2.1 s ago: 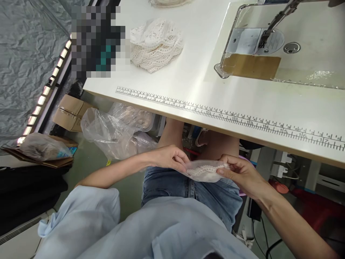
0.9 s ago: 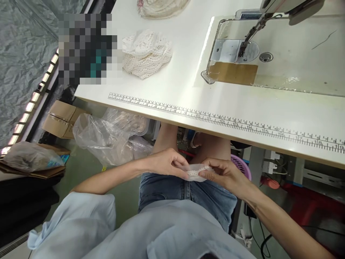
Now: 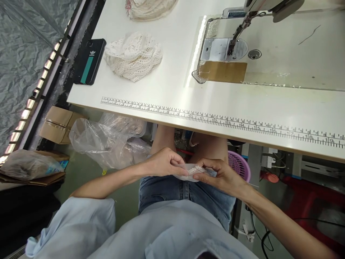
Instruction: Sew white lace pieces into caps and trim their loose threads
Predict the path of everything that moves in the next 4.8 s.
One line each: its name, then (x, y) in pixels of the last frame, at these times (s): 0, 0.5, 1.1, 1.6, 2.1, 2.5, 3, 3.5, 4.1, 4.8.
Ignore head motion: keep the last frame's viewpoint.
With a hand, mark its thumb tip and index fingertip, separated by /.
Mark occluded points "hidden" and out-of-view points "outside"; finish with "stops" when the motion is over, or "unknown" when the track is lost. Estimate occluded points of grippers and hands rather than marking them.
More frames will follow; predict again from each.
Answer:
white lace piece with sheer lining: (193, 173) (190, 173) (191, 178) (192, 178) (193, 176) (193, 178) (193, 180) (194, 184) (212, 180) (212, 183)
left hand: (190, 175)/(187, 174) (190, 179)/(190, 171) (195, 182)/(188, 178) (197, 182)/(190, 177) (198, 181)/(187, 176) (198, 181)/(192, 179) (201, 181)/(193, 179) (207, 183)/(193, 180) (218, 182)/(205, 180) (223, 186)/(213, 180)
right hand: (193, 175)/(195, 176) (192, 174)/(194, 179) (193, 176)/(193, 179) (195, 176)/(196, 180) (195, 175)/(197, 177) (196, 175)/(199, 178) (196, 176)/(199, 178) (204, 177)/(205, 178) (216, 176)/(218, 179) (218, 177)/(219, 180)

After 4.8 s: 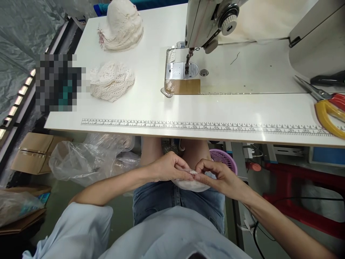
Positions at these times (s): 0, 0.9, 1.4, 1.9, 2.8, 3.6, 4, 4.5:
white lace piece with sheer lining: (191, 182) (193, 179) (195, 177) (184, 175) (177, 176) stops
scissors with red and yellow handles: (326, 102) (326, 102) (285, 152) (256, 188) (211, 188) (207, 186) (206, 185) (204, 185)
left hand: (198, 183)/(193, 179) (198, 180)/(184, 178) (199, 176)/(186, 172) (185, 174)/(182, 173) (179, 177)/(179, 173) (179, 177)/(180, 174) (182, 176)/(181, 175) (183, 176)/(181, 175)
right hand: (194, 176)/(198, 179) (205, 172)/(206, 175) unknown

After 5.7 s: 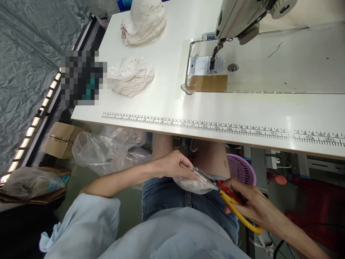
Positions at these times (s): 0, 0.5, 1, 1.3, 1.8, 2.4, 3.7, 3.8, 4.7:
scissors with red and yellow handles: (225, 193) (225, 193) (229, 195) (227, 194) (227, 193) (227, 194) (225, 192) (225, 192) (219, 178)
left hand: (204, 184)/(190, 181) (205, 184)/(194, 182) (205, 181)/(198, 180) (203, 182)/(197, 181) (202, 181)/(199, 179) (205, 182)/(201, 179) (208, 182)/(199, 181) stops
right hand: (222, 200)/(224, 195) (220, 202)/(221, 194) (224, 202)/(224, 190) (222, 205)/(224, 190) (222, 205)/(225, 188) (222, 205)/(226, 192) (221, 202)/(222, 187) (221, 202)/(222, 187) (205, 188)/(210, 174)

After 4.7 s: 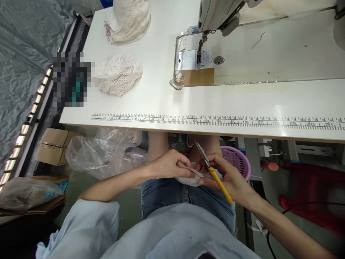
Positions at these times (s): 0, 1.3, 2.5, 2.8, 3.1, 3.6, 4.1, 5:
scissors with red and yellow handles: (212, 170) (208, 170) (228, 178) (229, 186) (212, 175) (206, 172) (206, 171) (227, 185)
left hand: (197, 177)/(194, 176) (196, 178)/(191, 177) (189, 180)/(188, 175) (190, 181)/(189, 174) (194, 181)/(191, 177) (193, 179)/(187, 177) stops
right hand: (199, 182)/(203, 167) (194, 177)/(200, 169) (216, 183)/(221, 171) (219, 195)/(222, 178) (199, 185)/(204, 169) (194, 181)/(199, 170) (193, 178)/(199, 169) (220, 192)/(222, 176)

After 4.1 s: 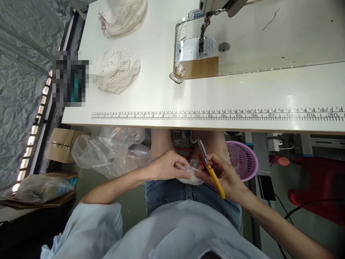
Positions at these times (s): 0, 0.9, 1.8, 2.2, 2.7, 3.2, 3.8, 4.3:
scissors with red and yellow handles: (210, 168) (233, 182) (229, 181) (228, 181) (224, 179) stops
right hand: (196, 176)/(203, 167) (225, 190)/(227, 173) (224, 187)/(225, 174) (223, 189)/(222, 174) (218, 187)/(220, 172) stops

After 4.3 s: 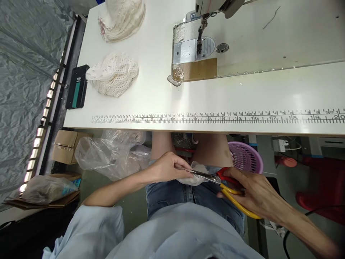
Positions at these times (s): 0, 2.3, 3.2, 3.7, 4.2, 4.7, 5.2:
white lace piece with sheer lining: (194, 174) (193, 174) (194, 170) (193, 172) (189, 170) (188, 173) (187, 169)
scissors with red and yellow handles: (223, 183) outside outside (287, 141) (253, 176) (233, 175) (231, 176)
left hand: (196, 177)/(194, 175) (193, 179)/(194, 176) (197, 174)/(193, 172) (194, 172)/(194, 169) (189, 171)/(193, 170) (188, 173)/(191, 172) (187, 169)/(189, 169)
right hand: (219, 193)/(223, 177) (222, 183)/(214, 164) unknown

